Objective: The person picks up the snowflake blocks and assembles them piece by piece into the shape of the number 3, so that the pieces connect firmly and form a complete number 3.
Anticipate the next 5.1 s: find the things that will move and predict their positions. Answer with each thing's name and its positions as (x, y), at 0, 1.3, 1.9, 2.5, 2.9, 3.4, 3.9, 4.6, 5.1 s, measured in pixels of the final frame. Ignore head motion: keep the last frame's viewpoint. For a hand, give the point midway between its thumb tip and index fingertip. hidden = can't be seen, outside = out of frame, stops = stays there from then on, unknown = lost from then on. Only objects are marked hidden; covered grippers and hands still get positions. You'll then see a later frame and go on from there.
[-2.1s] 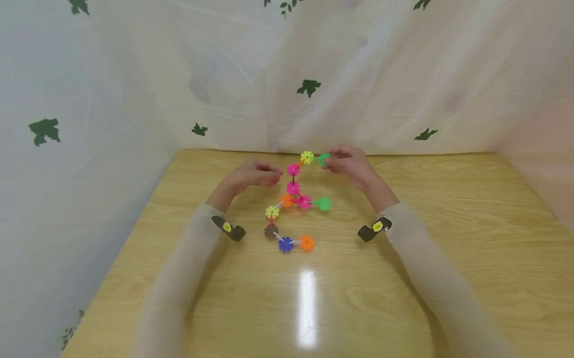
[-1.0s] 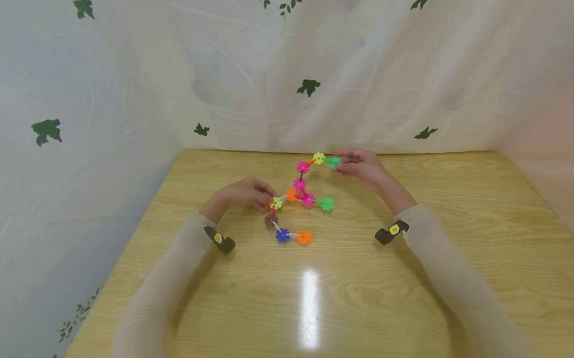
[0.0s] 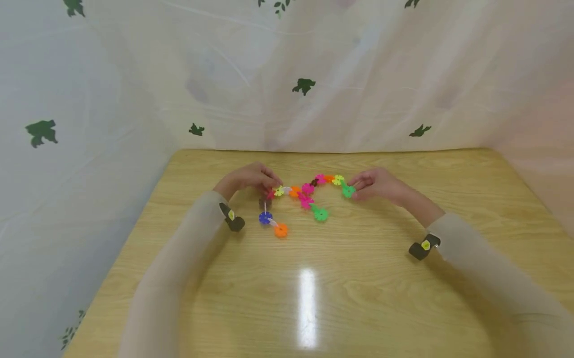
colorful snowflake block number 3: (304, 193) (304, 194) (304, 193) (312, 187) (318, 186) stops
left hand: (279, 186) (255, 194) (258, 209) (267, 191) (275, 180) (280, 173) (270, 175) (273, 186) (280, 187)
right hand: (351, 191) (350, 186) (342, 187) (349, 191) (355, 201) (355, 209) (357, 204) (348, 190) (347, 194)

